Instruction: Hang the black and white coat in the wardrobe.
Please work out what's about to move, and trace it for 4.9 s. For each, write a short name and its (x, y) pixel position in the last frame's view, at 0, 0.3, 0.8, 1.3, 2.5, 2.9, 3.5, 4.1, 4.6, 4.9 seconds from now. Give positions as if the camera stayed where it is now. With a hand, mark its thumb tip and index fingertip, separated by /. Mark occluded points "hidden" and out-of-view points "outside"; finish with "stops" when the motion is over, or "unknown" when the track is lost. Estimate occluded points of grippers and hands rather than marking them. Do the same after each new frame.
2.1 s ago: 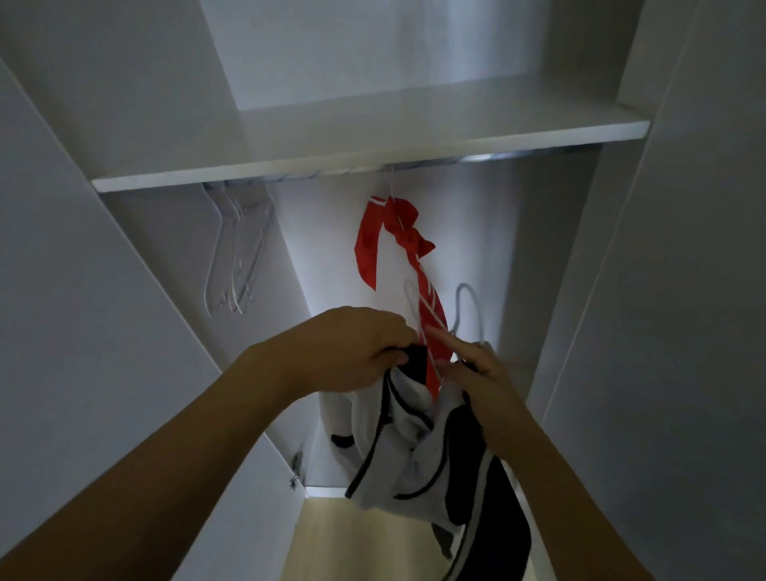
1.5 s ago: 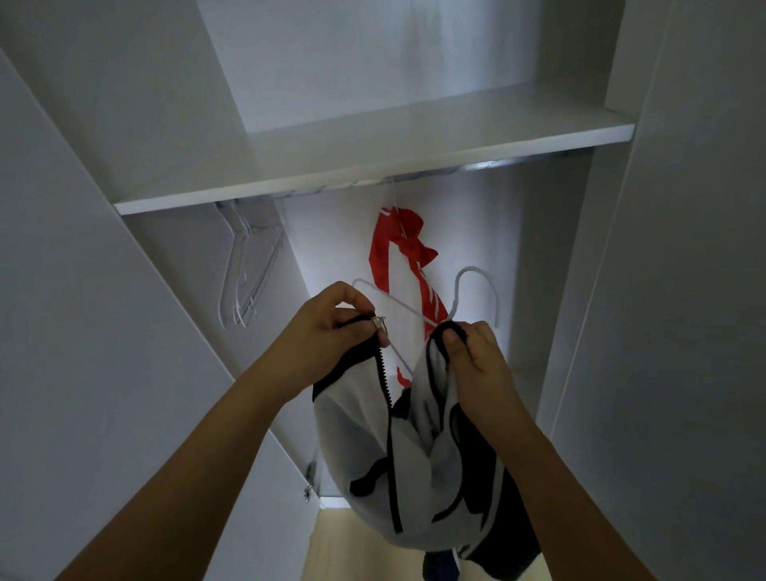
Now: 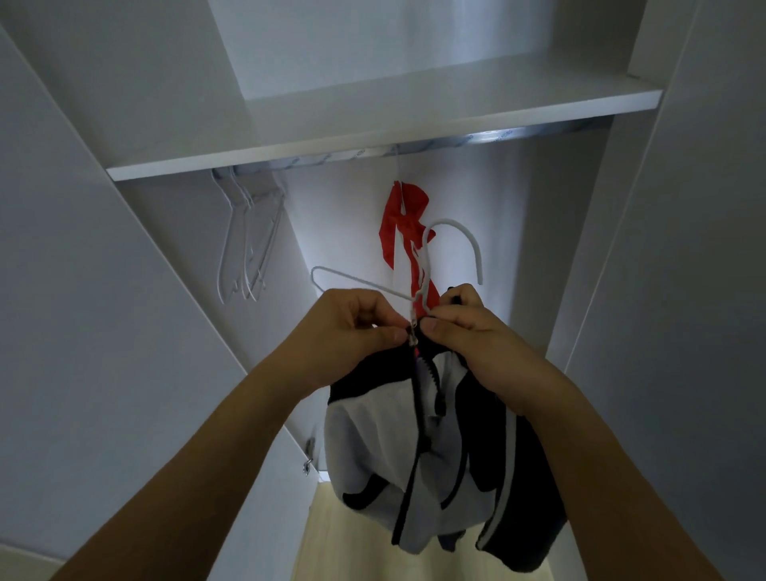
black and white coat: (437, 443) (441, 445) (449, 456) (455, 415) (513, 368) (559, 389) (470, 361) (453, 370) (412, 346) (424, 331)
white wire hanger: (409, 302) (408, 312) (412, 315) (417, 268) (508, 214) (540, 204) (474, 274) (471, 258) (452, 144) (467, 141)
left hand: (400, 333)/(404, 330) (387, 313)/(401, 327) (386, 338)/(390, 342) (386, 400)/(394, 406) (480, 339)/(490, 294) (477, 329)/(479, 323) (363, 231)/(365, 236) (292, 249)/(288, 259) (383, 151)/(399, 168) (371, 151)/(373, 159)
right hand: (419, 320)/(417, 341) (413, 334)/(405, 342) (416, 326)/(413, 344) (432, 283)/(446, 298) (538, 224)/(536, 242) (576, 217)/(570, 228) (488, 281)/(516, 299) (482, 260)/(506, 290) (387, 261)/(431, 276) (424, 217)/(414, 226)

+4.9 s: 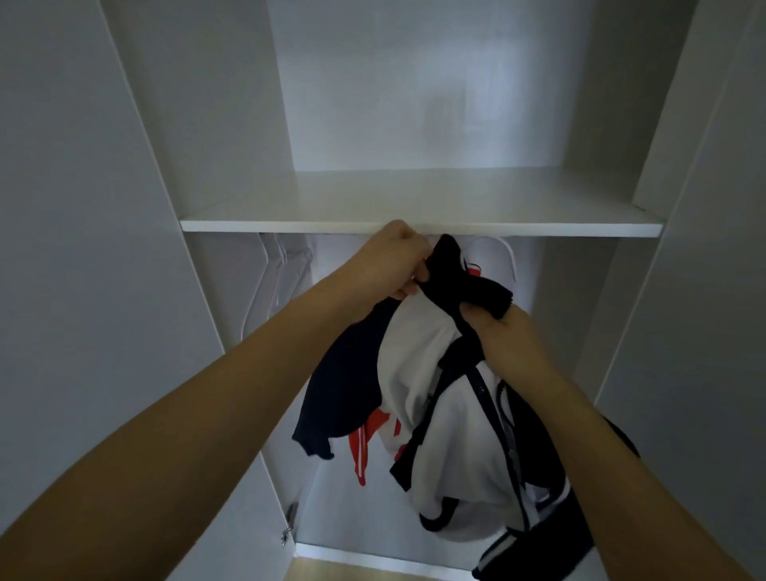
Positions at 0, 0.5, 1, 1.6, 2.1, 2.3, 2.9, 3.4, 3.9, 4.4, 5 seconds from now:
black and white coat: (455, 407) (453, 422) (427, 433) (426, 466) (429, 476) (434, 477) (428, 470) (422, 483) (423, 471) (424, 476) (430, 468)
white wire hanger: (505, 249) (516, 251) (489, 275) (464, 347) (460, 348) (452, 356) (451, 343) (447, 316) (447, 332) (446, 344) (482, 340)
left hand: (426, 247)/(427, 254) (417, 372)/(417, 392) (333, 302)/(337, 296) (379, 323)/(379, 317) (373, 322)/(370, 320) (376, 326)/(376, 326) (354, 330)/(346, 327) (396, 397)/(405, 388) (390, 380)/(392, 372) (400, 376)/(395, 364) (342, 381)/(341, 379)
right hand: (463, 305)/(452, 310) (472, 301)/(460, 326) (480, 355)/(472, 312) (431, 375)/(430, 399) (437, 399)/(424, 400) (425, 401)/(422, 412) (420, 387)/(415, 379) (416, 370)/(411, 372) (420, 384)/(418, 390) (410, 383)/(406, 393) (444, 375)/(447, 383)

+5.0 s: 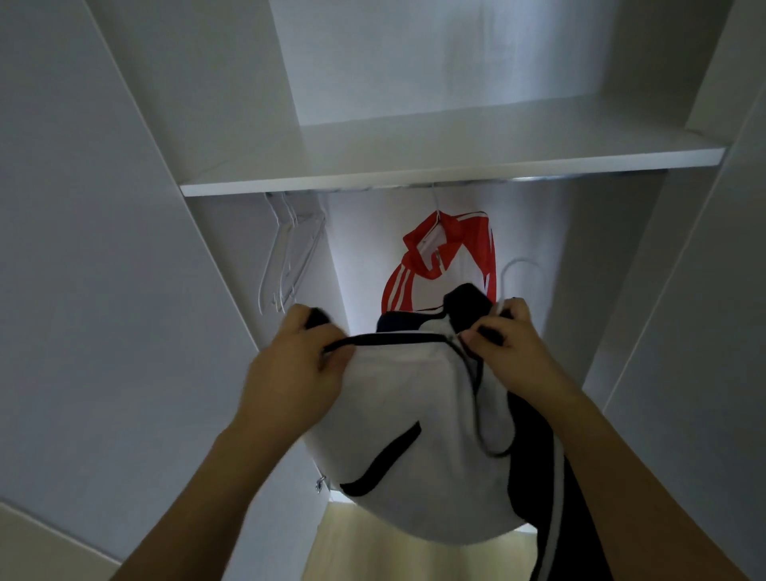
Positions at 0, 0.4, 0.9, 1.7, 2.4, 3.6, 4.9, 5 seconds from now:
black and white coat: (443, 431) (449, 413) (456, 442) (445, 427) (430, 430) (446, 438) (437, 438) (435, 440)
white wire hanger: (500, 297) (470, 268) (471, 263) (444, 261) (462, 264) (450, 292) (477, 264) (474, 264)
left hand: (348, 346)/(348, 344) (413, 357)/(399, 376) (428, 360)/(416, 383) (409, 369)/(396, 394) (372, 347)/(389, 342) (391, 338)/(401, 344) (393, 386)/(377, 406) (388, 395)/(374, 405)
right hand: (459, 336)/(461, 344) (432, 327)/(434, 336) (436, 326)/(435, 332) (424, 308)/(421, 317) (432, 308)/(426, 303) (429, 345)/(422, 333) (446, 315)/(441, 321) (434, 316)/(430, 323)

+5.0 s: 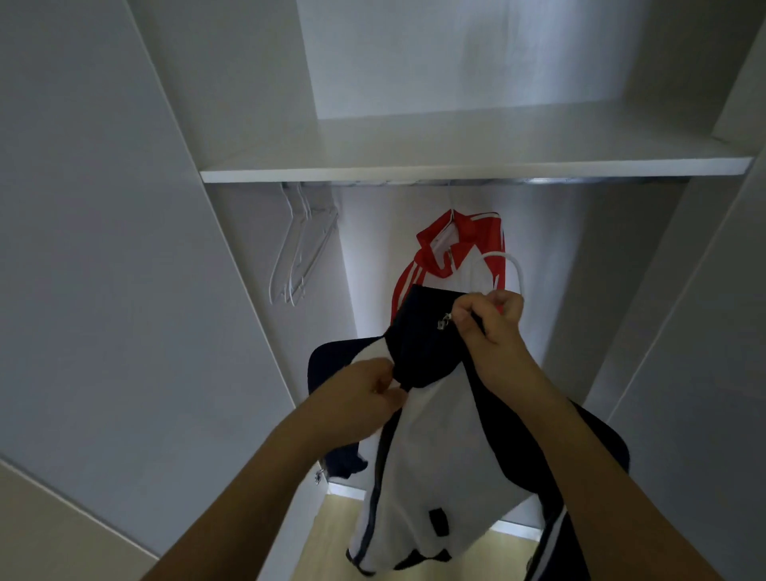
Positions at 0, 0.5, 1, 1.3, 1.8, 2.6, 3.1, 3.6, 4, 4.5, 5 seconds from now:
black and white coat: (445, 434) (394, 408) (244, 428) (168, 424) (79, 421) (278, 289) (340, 227) (388, 251) (384, 263) stops
white wire hanger: (493, 261) (435, 295) (363, 319) (313, 331) (296, 313) (329, 236) (394, 188) (428, 209) (421, 207) (421, 207) hidden
red and white jacket: (455, 261) (455, 261) (455, 261) (455, 261) (455, 261) (455, 261) (417, 288) (430, 284) stops
left hand: (400, 387)/(386, 396) (322, 352)/(323, 360) (251, 384)/(267, 380) (233, 391)/(245, 381) (209, 389)/(197, 413) (302, 297)/(306, 306) (374, 250)/(375, 257) (413, 277)/(412, 282) (423, 273)/(415, 271) (489, 344)/(498, 324) outside
right hand: (450, 311)/(446, 317) (420, 337)/(421, 300) (343, 341)/(335, 343) (285, 282)/(278, 314) (258, 246)/(246, 280) (347, 243)/(353, 236) (425, 255)/(429, 247) (443, 265)/(441, 258) (455, 292)/(459, 269) (535, 401)/(568, 378) unknown

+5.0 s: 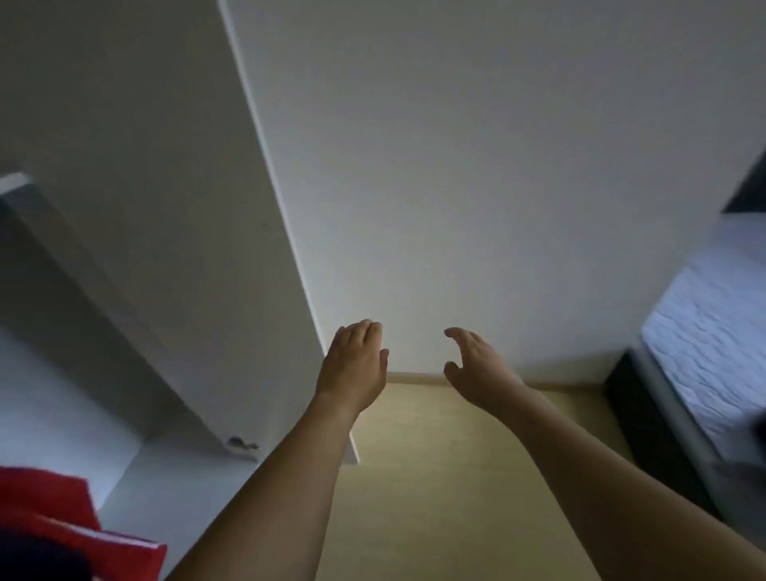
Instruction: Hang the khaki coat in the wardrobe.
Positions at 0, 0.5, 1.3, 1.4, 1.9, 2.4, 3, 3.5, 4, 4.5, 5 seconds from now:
left hand: (385, 347)/(379, 326) outside outside outside outside outside outside outside outside unknown
right hand: (446, 362)/(447, 329) outside outside outside outside outside outside outside outside outside outside

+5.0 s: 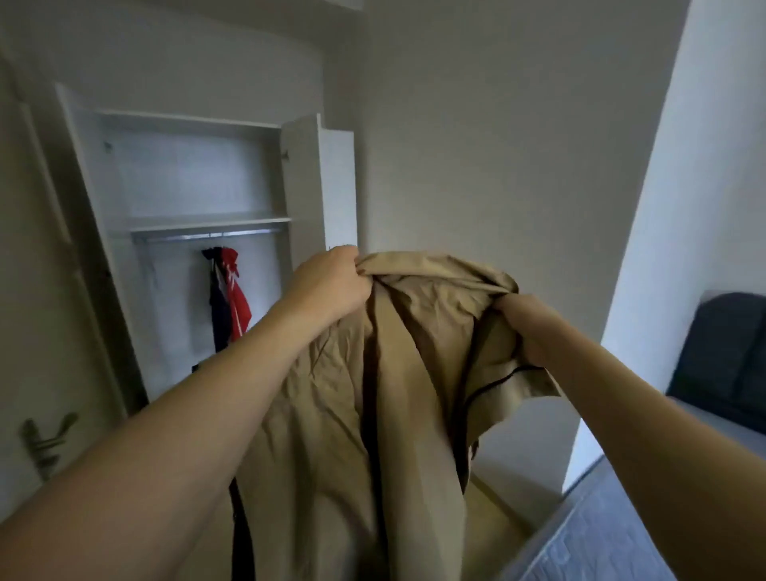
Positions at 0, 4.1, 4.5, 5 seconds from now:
khaki coat: (383, 407) (256, 305) (261, 305) hidden
left hand: (359, 271)/(357, 280) (208, 236)/(206, 244) (215, 232)/(212, 242) unknown
right hand: (492, 303)/(491, 312) (243, 238)/(247, 244) (253, 236)/(257, 239) unknown

